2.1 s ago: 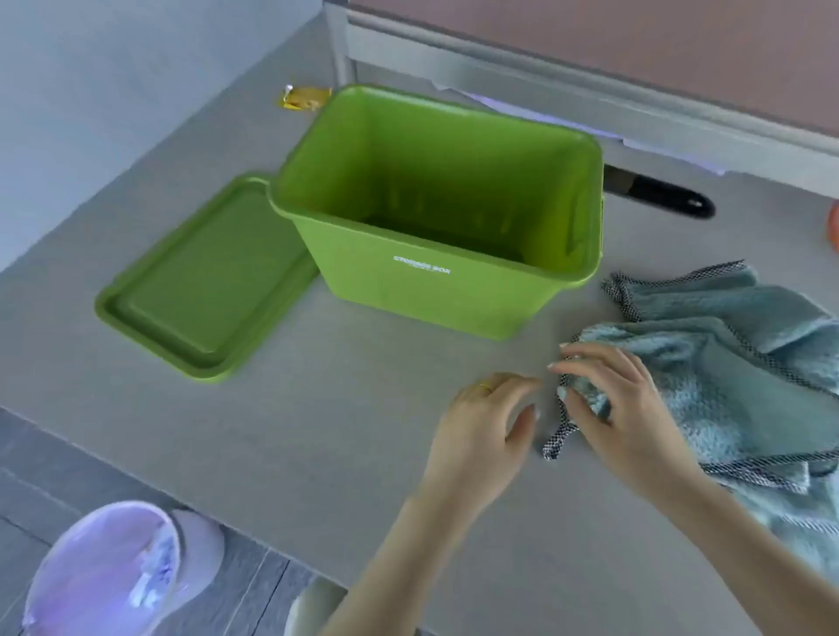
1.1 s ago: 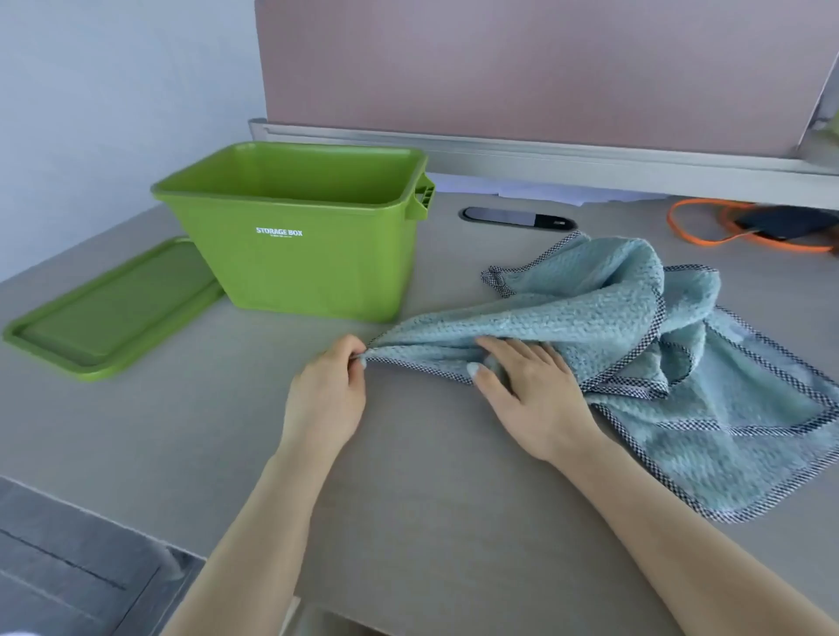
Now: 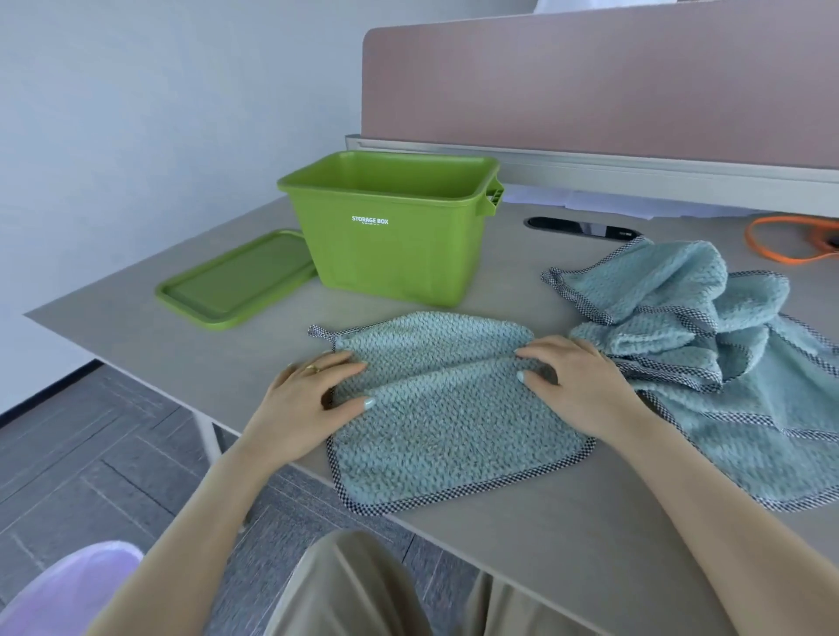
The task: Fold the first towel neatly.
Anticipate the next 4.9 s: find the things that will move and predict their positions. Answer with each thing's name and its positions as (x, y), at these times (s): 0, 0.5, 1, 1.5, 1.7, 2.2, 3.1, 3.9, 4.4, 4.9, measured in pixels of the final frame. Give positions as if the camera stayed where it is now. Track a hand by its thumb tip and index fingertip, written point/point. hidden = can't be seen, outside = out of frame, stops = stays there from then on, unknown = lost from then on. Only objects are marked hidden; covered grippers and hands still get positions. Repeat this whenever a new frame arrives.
teal towel with checkered trim: (452, 407) (454, 409) (434, 340) (435, 318) (414, 309) (374, 302) (431, 390) (453, 378) (512, 356) (460, 349)
left hand: (373, 399)/(372, 356) (355, 403)/(347, 393) (430, 227)/(425, 238) (370, 258)/(368, 252) (383, 229)/(395, 232) (397, 188)/(358, 222) (398, 304)/(416, 310) (415, 302)/(413, 334) (448, 312)/(459, 287) (430, 349)/(435, 311)
right hand: (519, 367)/(512, 342) (522, 365)/(515, 365) (395, 291)/(391, 272) (441, 249)/(430, 240) (441, 233)/(429, 228) (453, 167)/(435, 173) (468, 299)/(457, 310) (488, 353)/(481, 319) (540, 308)/(507, 305) (493, 354)/(497, 324)

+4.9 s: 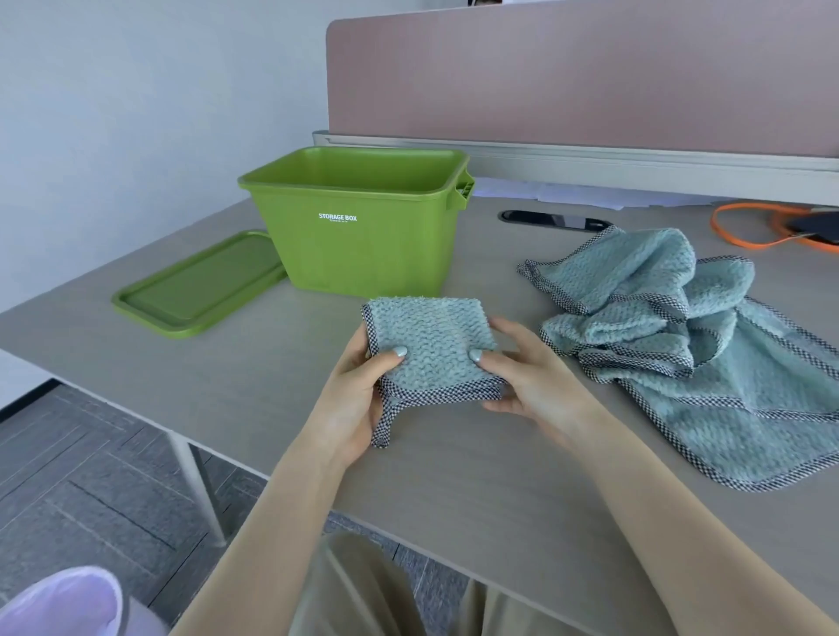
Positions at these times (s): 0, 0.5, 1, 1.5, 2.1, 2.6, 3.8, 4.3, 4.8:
teal towel with checkered trim: (433, 349) (364, 322) (378, 325) (363, 335) (340, 296) stops
teal towel with checkered trim: (633, 271) (633, 271) (633, 271) (633, 271) (620, 282) (515, 289) (463, 389) (466, 401) (461, 396)
left hand: (405, 349)/(409, 309) (343, 350)/(363, 325) (425, 344)/(413, 318) (410, 351)/(379, 312) (389, 349)/(368, 314) (497, 296)/(494, 294) (371, 280)/(378, 283) (393, 359)/(404, 335) (386, 372)/(382, 369)
right hand: (470, 351)/(473, 320) (424, 373)/(414, 331) (392, 412)/(417, 339) (568, 339)/(571, 298) (623, 301)/(603, 284) (488, 248)/(473, 241) (542, 297)/(536, 278) (476, 366)/(466, 354) (469, 381)/(458, 337)

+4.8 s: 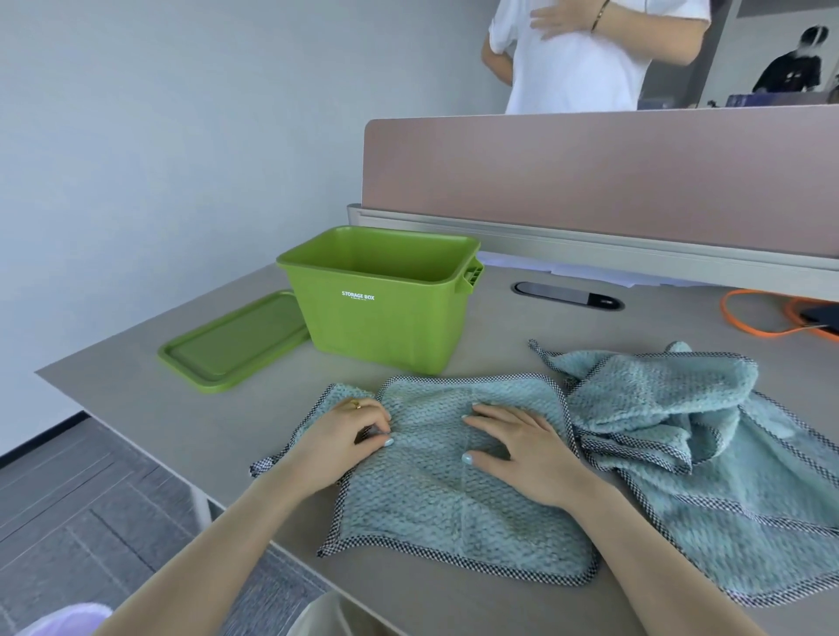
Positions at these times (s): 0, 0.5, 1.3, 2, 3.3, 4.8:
teal towel with checkered trim: (456, 472) (460, 459) (450, 358) (439, 378) (437, 379) (432, 355)
left hand: (389, 441)/(387, 437) (428, 358)/(414, 366) (381, 250)/(391, 239) (435, 244)/(455, 230) (396, 330)/(420, 338) (400, 345)/(404, 318)
right hand: (463, 460)/(459, 411) (462, 427)/(462, 405) (530, 369)/(547, 401) (433, 344)/(415, 326) (471, 327)/(488, 280) (458, 346)/(447, 342)

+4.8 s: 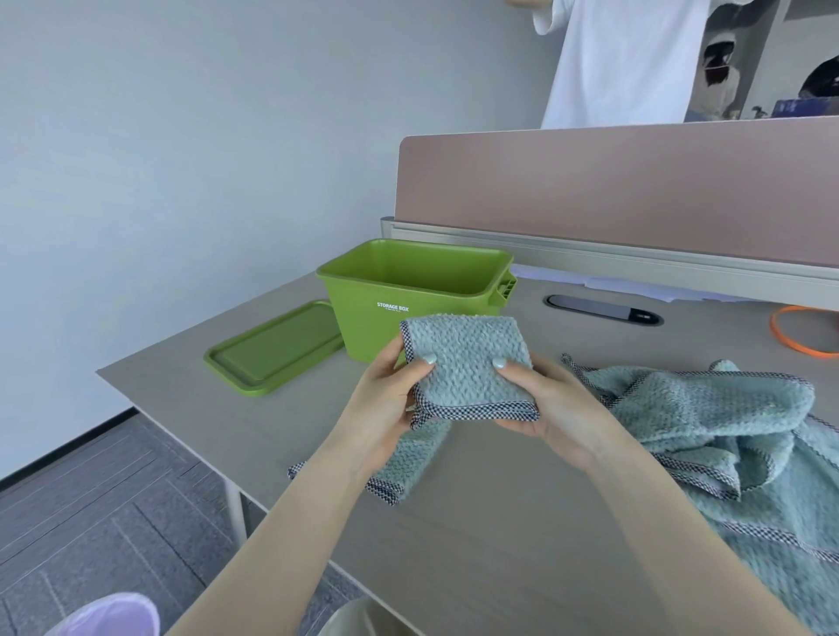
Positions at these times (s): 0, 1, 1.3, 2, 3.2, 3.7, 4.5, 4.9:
teal towel with checkered trim: (467, 367) (435, 385) (464, 392) (402, 412) (384, 424) (382, 425) (377, 421) (344, 410)
left hand: (436, 356)/(439, 329) (414, 351)/(415, 319) (434, 360)/(447, 326) (363, 377)/(360, 334) (385, 447)/(397, 432) (399, 461)/(408, 449) (414, 444)/(408, 391) (391, 421)/(374, 375)
right hand: (493, 359)/(482, 354) (482, 382)/(465, 399) (492, 364)/(466, 366) (409, 436)/(423, 398) (415, 467)/(400, 461) (417, 419)/(427, 433) (386, 452)/(396, 405) (380, 440)/(392, 407)

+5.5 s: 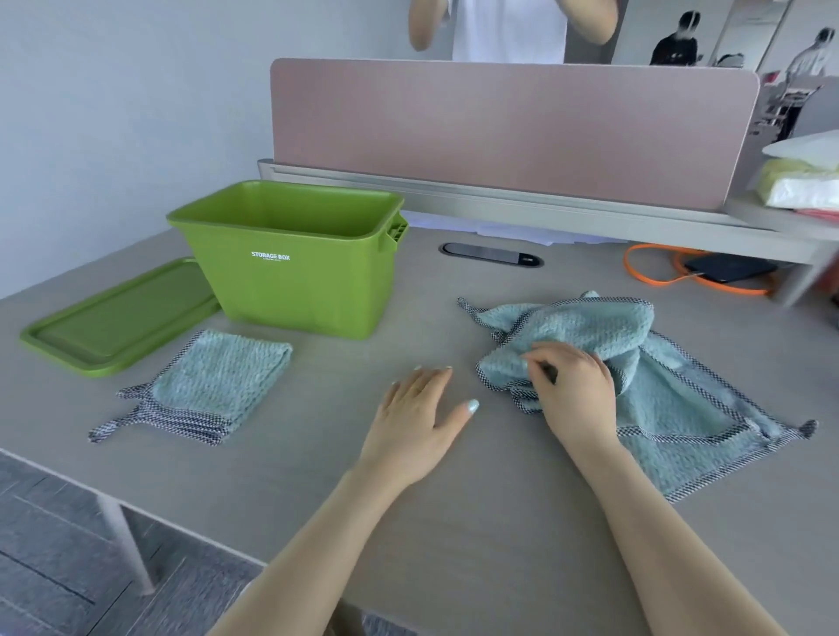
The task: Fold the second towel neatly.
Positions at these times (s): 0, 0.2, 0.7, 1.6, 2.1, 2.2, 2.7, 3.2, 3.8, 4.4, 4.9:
teal towel with checkered trim: (570, 341) (506, 353) (443, 430) (444, 409) (421, 411) (412, 429) (392, 466) (391, 453) (408, 445) (437, 377) (421, 376)
left hand: (468, 399)/(447, 361) (455, 372)/(460, 377) (388, 355)/(424, 374) (339, 345)/(349, 322) (375, 420)/(356, 390) (359, 408)/(338, 390) (327, 411)/(346, 381) (313, 429)/(322, 408) (355, 364)/(349, 356) (356, 317)/(348, 302) (357, 277)/(368, 250)
right hand: (534, 361)/(525, 362) (473, 360)/(464, 355) (444, 380)/(434, 396) (486, 370)/(501, 331) (415, 469)/(425, 387) (436, 504)/(424, 402) (441, 427)/(445, 434) (457, 436)/(451, 428) (411, 381)/(405, 349) (414, 279)/(410, 268) (417, 272)/(410, 260)

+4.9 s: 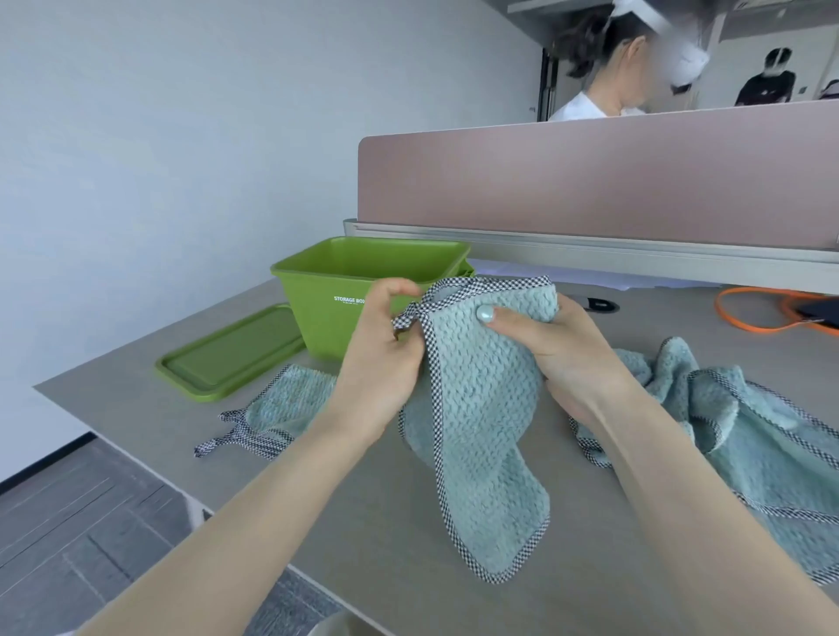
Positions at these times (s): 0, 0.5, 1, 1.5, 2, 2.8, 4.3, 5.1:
teal towel with checkered trim: (482, 413) (509, 409) (464, 367) (495, 377) (484, 401) (456, 397) (465, 398) (436, 410)
left hand: (424, 318)/(434, 293) (476, 302)/(470, 303) (455, 227)/(443, 241) (478, 285)/(494, 299) (454, 343)/(471, 347) (405, 338)/(420, 344) (428, 362)/(441, 356) (447, 331)/(455, 330)
right hand: (480, 313)/(473, 302) (503, 292)/(485, 293) (552, 252)/(551, 258) (513, 284)/(498, 281) (504, 309)/(481, 320) (484, 341)/(458, 345) (513, 351)/(509, 363) (426, 368)/(453, 372)

